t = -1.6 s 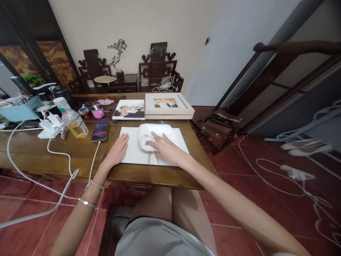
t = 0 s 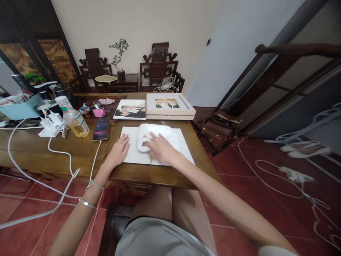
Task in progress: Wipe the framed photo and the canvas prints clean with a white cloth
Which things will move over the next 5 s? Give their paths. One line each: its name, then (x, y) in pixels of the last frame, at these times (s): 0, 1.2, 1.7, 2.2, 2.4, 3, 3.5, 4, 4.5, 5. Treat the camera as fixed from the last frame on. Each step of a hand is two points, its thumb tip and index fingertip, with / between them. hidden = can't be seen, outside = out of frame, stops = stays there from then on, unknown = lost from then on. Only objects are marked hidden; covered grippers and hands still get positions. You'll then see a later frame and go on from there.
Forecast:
white fluffy cloth: (157, 139) (197, 126) (177, 143) (175, 135) (172, 128) (186, 165) (174, 130) (184, 157) (171, 136) (168, 142)
right hand: (156, 154)/(145, 151) (207, 148)/(189, 146) (187, 158)/(169, 157) (182, 147)/(167, 146) (176, 136)/(163, 135) (207, 188)/(180, 186) (177, 142)/(163, 139) (200, 176)/(177, 174) (171, 148)/(157, 144) (170, 155)/(154, 150)

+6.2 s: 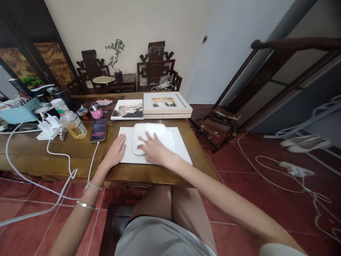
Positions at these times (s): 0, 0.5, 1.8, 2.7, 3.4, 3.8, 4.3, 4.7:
white fluffy cloth: (152, 139) (150, 134) (143, 155) (154, 126) (174, 139) (173, 135) (176, 142) (174, 143)
left hand: (126, 144)/(127, 136) (125, 144)/(128, 137) (121, 139)/(122, 131) (127, 145)/(129, 138) stops
right hand: (148, 152)/(138, 148) (146, 145)/(137, 142) (144, 169)/(134, 171) (153, 133)/(145, 132) (173, 152)/(163, 149) (175, 147)/(164, 145) (181, 156)/(169, 155) (178, 157)/(166, 155)

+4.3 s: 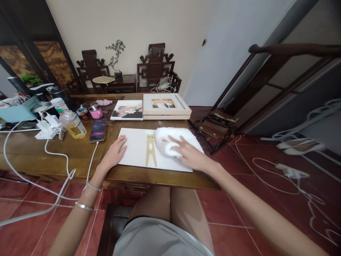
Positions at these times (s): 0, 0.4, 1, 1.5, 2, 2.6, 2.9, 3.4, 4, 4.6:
white fluffy cloth: (176, 143) (174, 144) (170, 128) (185, 165) (157, 134) (154, 133) (150, 143) (152, 133) (149, 154) (163, 155)
right hand: (180, 157)/(168, 155) (178, 158)/(166, 156) (168, 136)/(160, 134) (198, 185)/(180, 184) (152, 145)/(144, 141) (149, 144)/(141, 139) (144, 158)/(136, 153) (146, 145)/(139, 139) (157, 169)/(144, 168) unknown

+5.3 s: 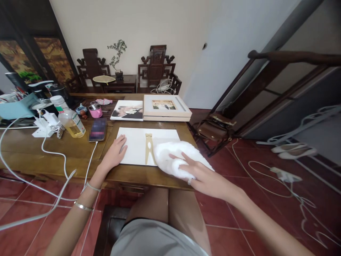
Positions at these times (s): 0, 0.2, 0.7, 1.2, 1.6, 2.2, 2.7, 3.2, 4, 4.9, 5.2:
white fluffy cloth: (179, 159) (173, 140) (178, 151) (169, 133) (177, 154) (169, 132) (178, 158) (163, 144) (151, 139) (153, 150) (152, 154)
right hand: (189, 177)/(175, 174) (175, 151)/(167, 149) (185, 165)/(173, 165) (172, 144)/(162, 142) (190, 173)/(171, 173) (172, 145)/(160, 142) (192, 180)/(173, 179) (162, 160)/(150, 154) (146, 153)/(138, 147) (144, 169)/(137, 161) (152, 174)/(141, 168)

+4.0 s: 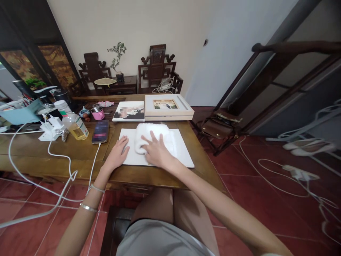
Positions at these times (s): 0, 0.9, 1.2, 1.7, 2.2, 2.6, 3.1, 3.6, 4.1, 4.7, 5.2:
white fluffy cloth: (153, 139) (155, 150) (155, 154) (140, 146) (152, 135) (136, 130) (180, 149) (172, 129) (187, 168) (163, 136) (160, 147)
left hand: (129, 147)/(131, 139) (128, 146)/(131, 139) (129, 147)/(132, 140) (120, 140)/(124, 132) (130, 147)/(131, 140) stops
right hand: (148, 153)/(141, 148) (147, 169)/(140, 162) (155, 174)/(144, 168) (133, 163)/(126, 158) (147, 146)/(141, 142) (131, 135)/(126, 135) (187, 165)/(174, 165) (172, 138)/(164, 138) (198, 188)/(181, 189) (157, 148)/(149, 144) (160, 160)/(149, 158)

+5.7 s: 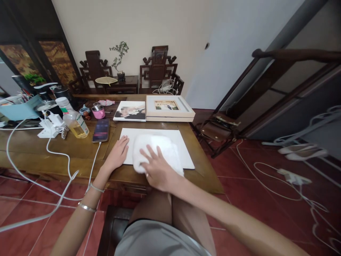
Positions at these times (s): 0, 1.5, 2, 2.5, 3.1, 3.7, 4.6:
white fluffy cloth: (156, 153) (136, 129) (168, 130) (182, 161) (175, 142) (173, 130) (172, 132)
right hand: (147, 174)/(141, 167) (130, 135)/(125, 134) (166, 137)/(158, 136) (196, 180)/(183, 179) (177, 157)/(165, 154) (177, 143)/(163, 142) (174, 144)/(161, 141)

